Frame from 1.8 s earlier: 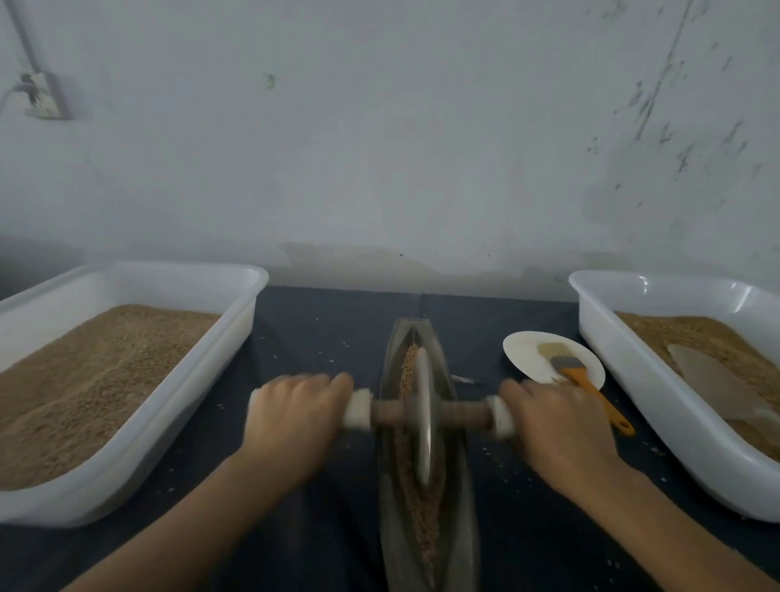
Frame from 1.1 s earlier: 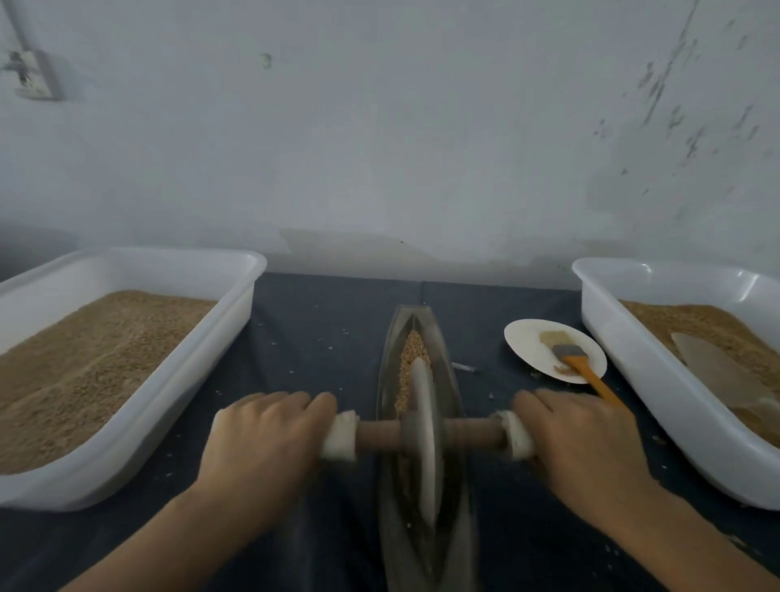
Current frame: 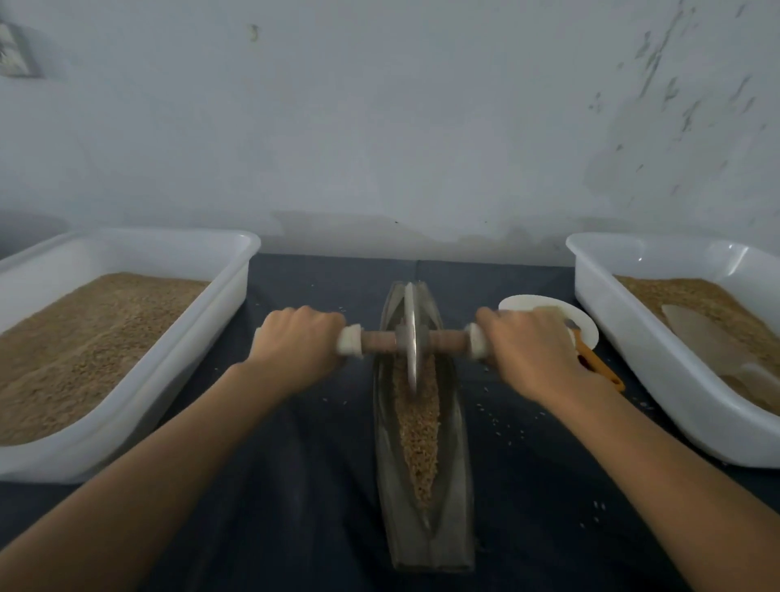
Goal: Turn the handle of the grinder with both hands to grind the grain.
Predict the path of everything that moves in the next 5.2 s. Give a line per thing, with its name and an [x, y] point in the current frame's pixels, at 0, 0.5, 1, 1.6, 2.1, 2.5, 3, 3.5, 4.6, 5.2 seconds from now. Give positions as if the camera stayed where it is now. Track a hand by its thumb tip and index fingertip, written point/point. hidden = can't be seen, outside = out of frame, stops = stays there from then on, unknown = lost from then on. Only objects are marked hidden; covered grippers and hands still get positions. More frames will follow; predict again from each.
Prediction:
metal grinding wheel with wooden handles: [412, 341] [419, 346] [431, 436] [429, 403] [420, 315] [429, 438] [419, 357] [412, 328] [423, 416] [419, 360]
left hand: [345, 347]/[332, 340] [340, 349]/[327, 339] [292, 451]/[292, 435] [321, 408]/[314, 392] [349, 311]/[337, 308] [304, 468]/[293, 439] [340, 357]/[330, 346] [347, 328]/[334, 324] [318, 434]/[313, 413] [341, 367]/[331, 354]
right hand: [484, 348]/[486, 328] [498, 369]/[499, 346] [555, 492]/[542, 443] [520, 443]/[518, 407] [475, 333]/[484, 315] [549, 497]/[537, 440] [485, 379]/[492, 358] [490, 354]/[490, 328] [532, 460]/[522, 417] [486, 385]/[490, 356]

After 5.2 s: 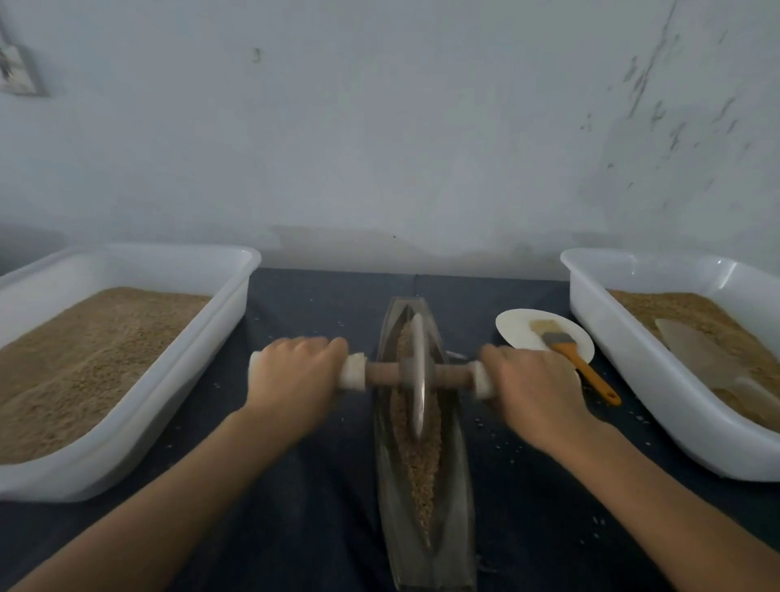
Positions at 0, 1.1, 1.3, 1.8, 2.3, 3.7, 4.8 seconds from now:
metal grinding wheel with wooden handles: [418, 375] [423, 390] [412, 343] [428, 390] [428, 440] [428, 440] [412, 352]
left hand: [340, 382]/[331, 369] [332, 413]/[327, 393] [352, 340]/[339, 338] [340, 399]/[335, 379] [321, 454]/[310, 436] [319, 458]/[303, 445] [352, 352]/[332, 349]
right hand: [484, 400]/[488, 370] [498, 424]/[492, 390] [470, 355]/[475, 336] [485, 418]/[489, 392] [530, 494]/[522, 443] [534, 486]/[526, 441] [480, 370]/[484, 349]

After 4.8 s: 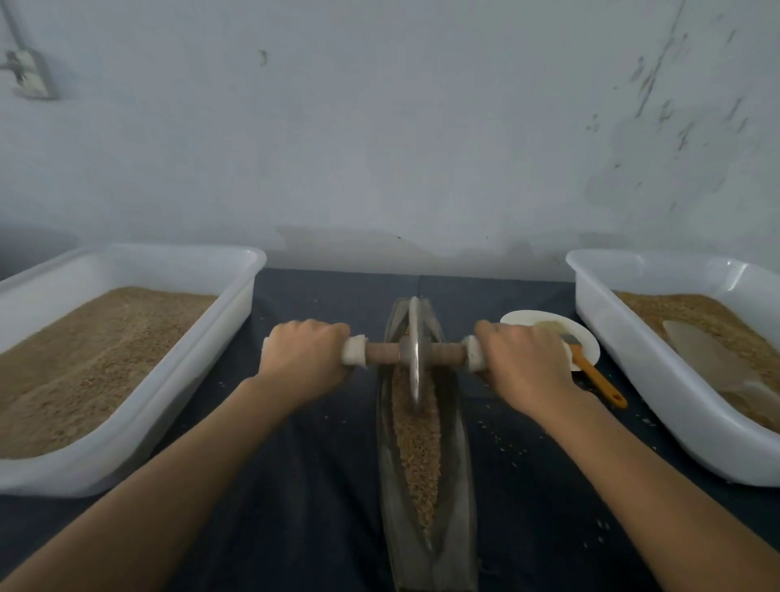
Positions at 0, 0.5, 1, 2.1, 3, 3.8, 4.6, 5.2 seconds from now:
metal grinding wheel with wooden handles: [416, 353] [421, 372] [433, 450] [422, 351] [429, 413] [433, 439] [427, 425] [429, 441]
left hand: [355, 352]/[336, 349] [343, 373]/[332, 361] [307, 484]/[305, 451] [357, 351]/[347, 342] [343, 427]/[337, 399] [315, 477]/[317, 440] [317, 455]/[318, 423] [300, 475]/[304, 443]
right hand: [483, 371]/[488, 350] [488, 405]/[489, 380] [523, 511]/[513, 450] [468, 372]/[475, 350] [489, 440]/[496, 415] [505, 460]/[505, 428] [516, 470]/[503, 421] [529, 499]/[517, 438]

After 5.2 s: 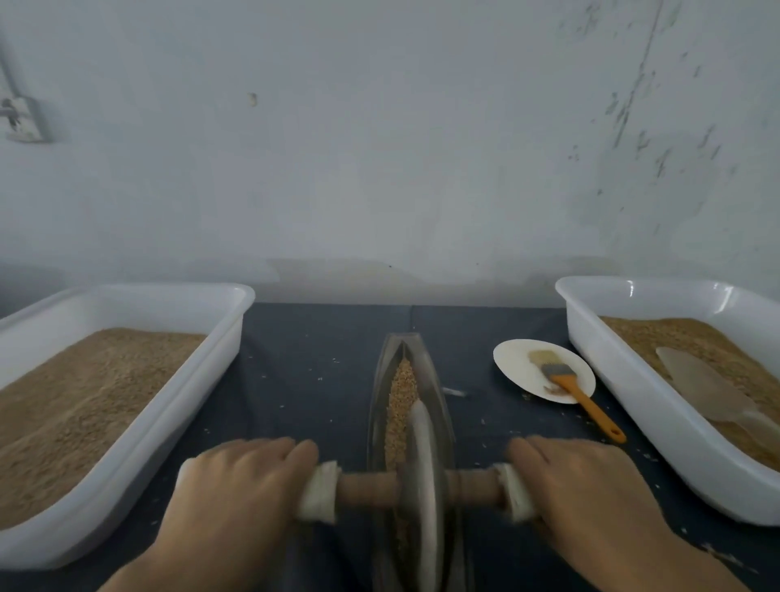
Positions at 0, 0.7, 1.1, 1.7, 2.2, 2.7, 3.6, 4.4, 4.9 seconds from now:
metal grinding wheel with wooden handles: [423, 491] [427, 495] [410, 377] [407, 384] [434, 499] [407, 418] [437, 501] [425, 469] [417, 450]
left hand: [287, 533]/[290, 500] [293, 523]/[294, 493] [344, 374]/[329, 374] [341, 381]/[323, 379] [298, 538]/[292, 503] [329, 433]/[311, 427] [329, 522]/[308, 501] [318, 491]/[324, 461] [327, 491]/[323, 462]
right hand: [530, 550]/[514, 483] [538, 562]/[524, 498] [471, 384]/[475, 367] [476, 394]/[476, 376] [558, 554]/[534, 500] [495, 448]/[488, 412] [560, 569]/[536, 504] [543, 538]/[522, 482] [500, 490]/[494, 446]

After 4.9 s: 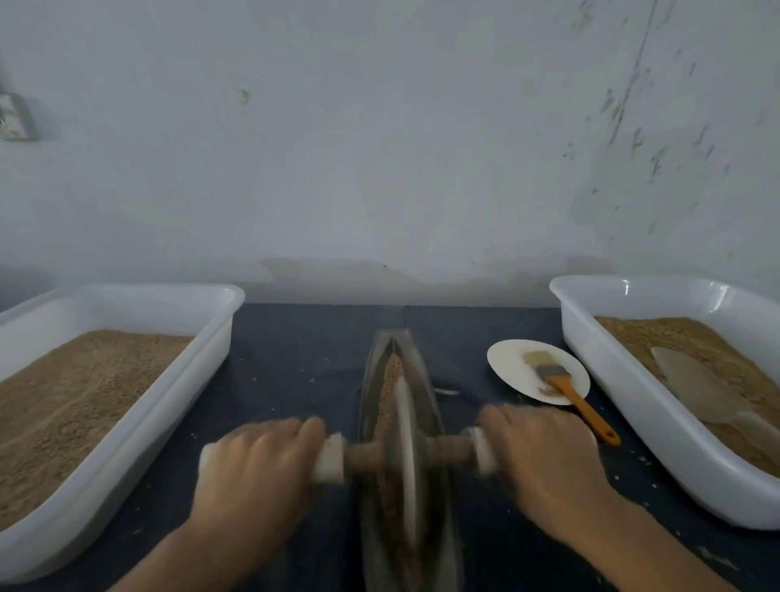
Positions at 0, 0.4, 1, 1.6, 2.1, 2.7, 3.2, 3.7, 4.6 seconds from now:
metal grinding wheel with wooden handles: [407, 455] [403, 385] [410, 434] [425, 512] [400, 409] [399, 369] [408, 440] [417, 486] [428, 486]
left hand: [316, 498]/[310, 468] [337, 382]/[328, 374] [309, 479]/[311, 444] [290, 512]/[288, 505] [323, 422]/[311, 413] [331, 370]/[321, 368] [309, 463]/[301, 445] [283, 506]/[284, 492] [273, 515]/[282, 489]
right hand: [492, 496]/[486, 450] [476, 414]/[475, 387] [495, 467]/[489, 433] [543, 554]/[528, 507] [480, 430]/[478, 401] [462, 375]/[465, 358] [512, 487]/[504, 445] [526, 539]/[513, 490] [523, 540]/[517, 493]

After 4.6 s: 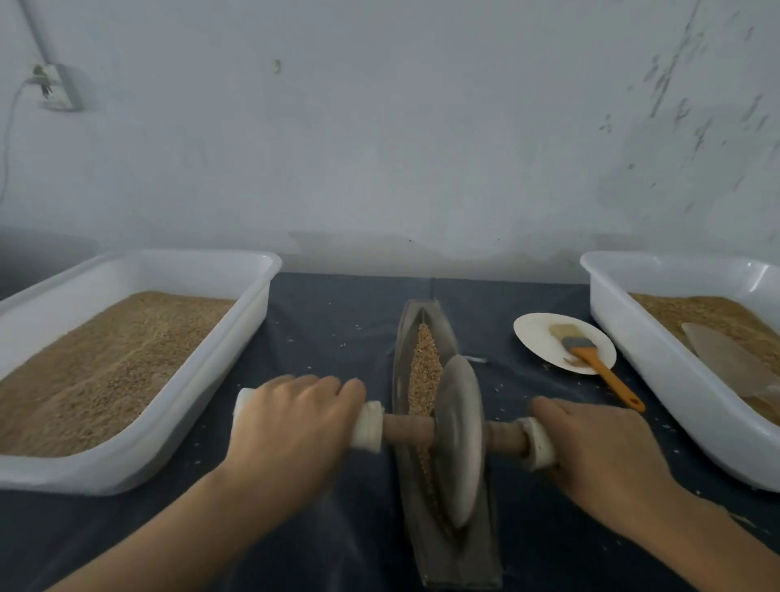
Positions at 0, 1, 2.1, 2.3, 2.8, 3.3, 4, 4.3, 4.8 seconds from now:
metal grinding wheel with wooden handles: [459, 436] [421, 331] [447, 449] [436, 401] [444, 434] [433, 330] [426, 333] [454, 442] [438, 339]
left hand: [317, 454]/[328, 429] [359, 329]/[352, 333] [332, 473]/[325, 451] [349, 421]/[342, 402] [331, 461]/[332, 438] [368, 322]/[359, 319] [365, 334]/[357, 334] [336, 472]/[343, 436] [368, 331]/[368, 323]
right hand: [546, 489]/[544, 446] [496, 349]/[495, 328] [552, 494]/[539, 447] [507, 413]/[502, 390] [536, 475]/[526, 428] [479, 345]/[487, 328] [483, 341]/[485, 324] [541, 489]/[532, 442] [478, 352]/[486, 337]

